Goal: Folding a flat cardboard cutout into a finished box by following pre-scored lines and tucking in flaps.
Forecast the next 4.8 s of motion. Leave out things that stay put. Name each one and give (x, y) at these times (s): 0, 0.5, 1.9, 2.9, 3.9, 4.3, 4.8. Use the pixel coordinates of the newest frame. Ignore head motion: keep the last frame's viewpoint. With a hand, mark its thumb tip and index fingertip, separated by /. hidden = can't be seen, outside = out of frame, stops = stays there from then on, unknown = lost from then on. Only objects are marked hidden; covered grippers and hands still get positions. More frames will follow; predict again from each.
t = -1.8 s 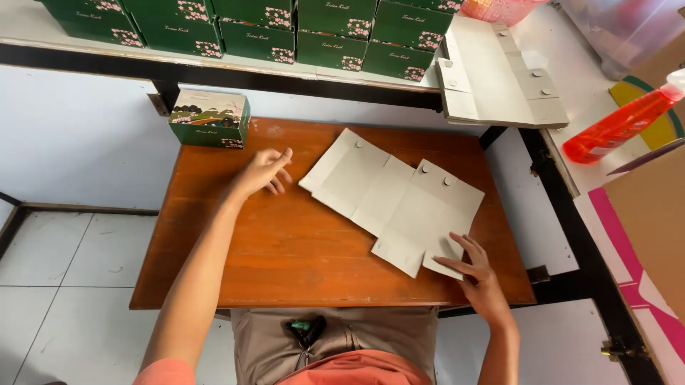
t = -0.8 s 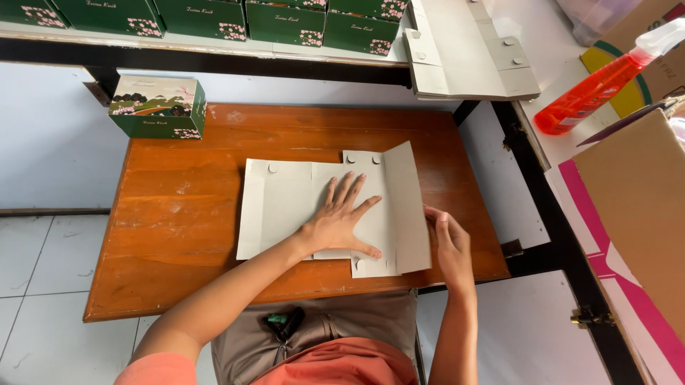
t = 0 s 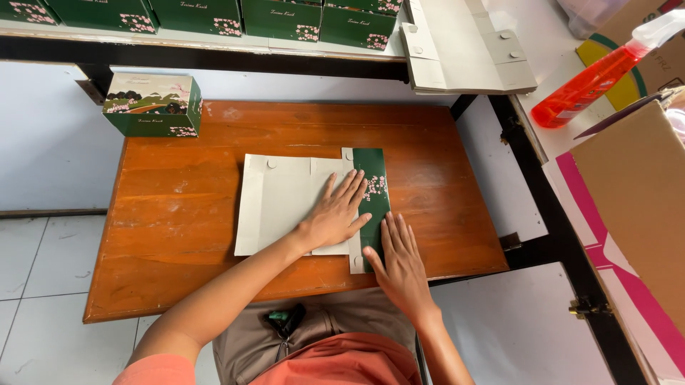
left hand: (371, 216)/(366, 182) (370, 218)/(367, 182) (372, 211)/(367, 198) (346, 201)/(338, 168) stops
right hand: (364, 249)/(383, 222) (362, 213)/(381, 185) (386, 211)/(394, 205) (333, 264)/(354, 227) (359, 162)/(368, 160) (363, 183)/(373, 183) (368, 221)/(378, 223)

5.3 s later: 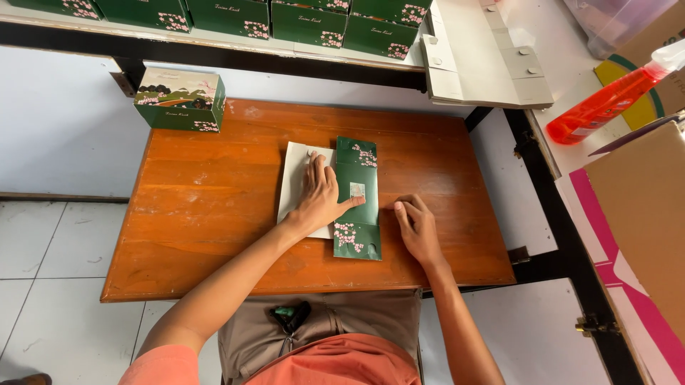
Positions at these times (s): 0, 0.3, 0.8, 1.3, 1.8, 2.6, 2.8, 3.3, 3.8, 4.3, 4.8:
green and white cardboard box cutout: (334, 195) (341, 191) (297, 178) (304, 182) (305, 181) (304, 182) (305, 182) (300, 178) (313, 146) (300, 214) (330, 211)
left hand: (366, 202)/(331, 179) (354, 193)/(336, 185) (293, 173)/(273, 175) (321, 191)/(330, 171) (325, 198)/(330, 174) (326, 198)/(330, 172) (328, 198)/(332, 172) (315, 178)/(288, 138) (291, 143)/(278, 117) (287, 209)/(298, 205) (369, 241)/(370, 213)
right hand: (396, 201)/(386, 209) (403, 200)/(388, 204) (328, 232)/(323, 212) (337, 198)/(334, 189) (348, 161)/(359, 163) (337, 214)/(349, 214) (342, 193)/(351, 189) (331, 179)/(344, 165) (359, 177)/(366, 170) (364, 203)/(347, 198) (438, 198)/(411, 195)

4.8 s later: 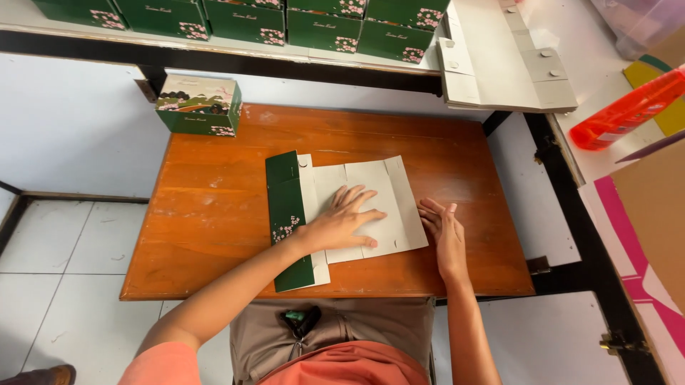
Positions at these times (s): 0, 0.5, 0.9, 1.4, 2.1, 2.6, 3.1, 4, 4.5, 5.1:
green and white cardboard box cutout: (342, 216) (332, 213) (332, 214) (333, 214) (334, 215) (335, 216) (362, 199) (333, 202) (360, 228) (369, 235)
left hand: (381, 247)/(382, 218) (370, 228)/(387, 198) (384, 231)/(385, 206) (381, 233)/(384, 210) (383, 231)/(387, 207) (396, 220)/(375, 193) (384, 262)/(400, 254) (304, 243)/(311, 202) (356, 176)/(355, 159) (374, 185)/(366, 154)
right hand: (453, 205)/(425, 200) (401, 219)/(395, 201) (379, 267)/(400, 229) (377, 208)/(390, 187) (397, 202)/(404, 199) (415, 223)/(417, 232) (511, 220)/(485, 228) (409, 221)/(378, 217) (378, 295)/(371, 285) (386, 168)/(387, 136)

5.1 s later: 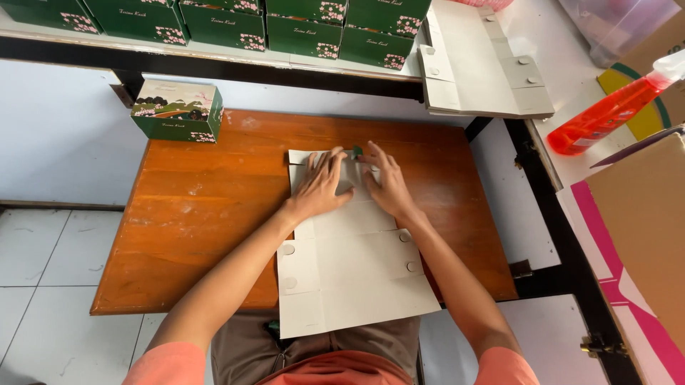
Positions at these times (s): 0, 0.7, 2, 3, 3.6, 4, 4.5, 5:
green and white cardboard box cutout: (351, 241) (350, 243) (346, 244) (349, 245) (345, 245) (345, 245) (344, 242) (328, 221)
left hand: (356, 190)/(347, 158) (353, 193)/(350, 167) (356, 184)/(357, 162) (363, 192)/(356, 162) (369, 198)/(363, 165) (369, 198)/(364, 164) (369, 198)/(362, 162) (343, 173)/(330, 145)
right hand: (368, 172)/(368, 140) (350, 174)/(362, 145) (350, 209)/(365, 179) (377, 220)/(402, 194) (349, 256)/(368, 224) (351, 235)/(373, 200) (345, 266)/(371, 221) (383, 217)/(401, 205)

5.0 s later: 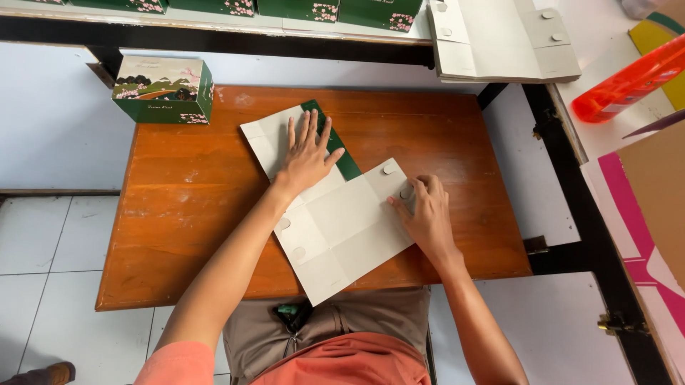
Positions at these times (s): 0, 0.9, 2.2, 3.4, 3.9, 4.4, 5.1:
green and white cardboard box cutout: (332, 203) (330, 203) (325, 203) (321, 204) (350, 218) (339, 220) (340, 209)
left hand: (345, 151)/(330, 121) (358, 186)/(337, 124) (360, 188)/(337, 124) (358, 184)/(346, 154) (343, 190)/(314, 205) (340, 133)/(331, 111) (359, 138)/(351, 115)
right hand: (390, 198)/(409, 184) (351, 234)/(363, 196) (407, 266)/(381, 246) (392, 287)/(409, 235) (463, 253)/(464, 220) (369, 240)/(374, 211) (357, 216)/(367, 193)

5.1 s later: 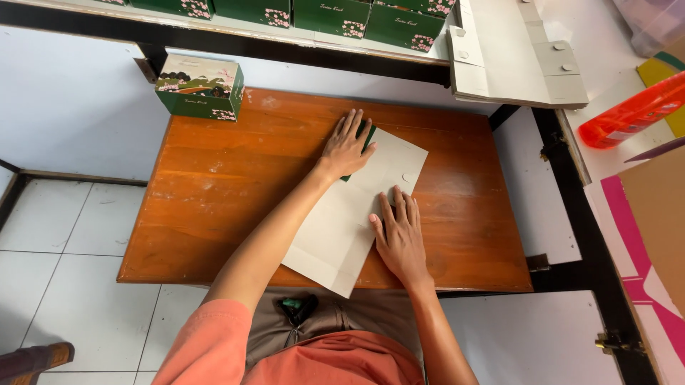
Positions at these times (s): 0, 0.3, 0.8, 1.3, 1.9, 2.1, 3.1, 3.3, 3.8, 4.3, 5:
green and white cardboard box cutout: (353, 209) (356, 208) (350, 210) (348, 209) (350, 210) (348, 209) (343, 207) (344, 208) (344, 208) (342, 206) (331, 202)
left hand: (377, 144)/(370, 123) (373, 138)/(378, 121) (369, 136)/(374, 122) (373, 144)/(383, 129) (374, 142)/(382, 128) (373, 142)/(378, 130) (378, 146)/(379, 132) (378, 147)/(379, 132) (378, 146)/(379, 132) (377, 147)/(376, 133) (366, 187)/(377, 140)
right hand: (370, 214)/(381, 194) (407, 185)/(425, 177) (386, 158)/(387, 148) (365, 162)/(392, 150) (370, 177)/(402, 157) (394, 193)/(413, 194) (345, 193)/(377, 176) (356, 178)/(384, 164) (329, 222)/(370, 189) (353, 232)/(358, 214) (318, 244)/(351, 214)

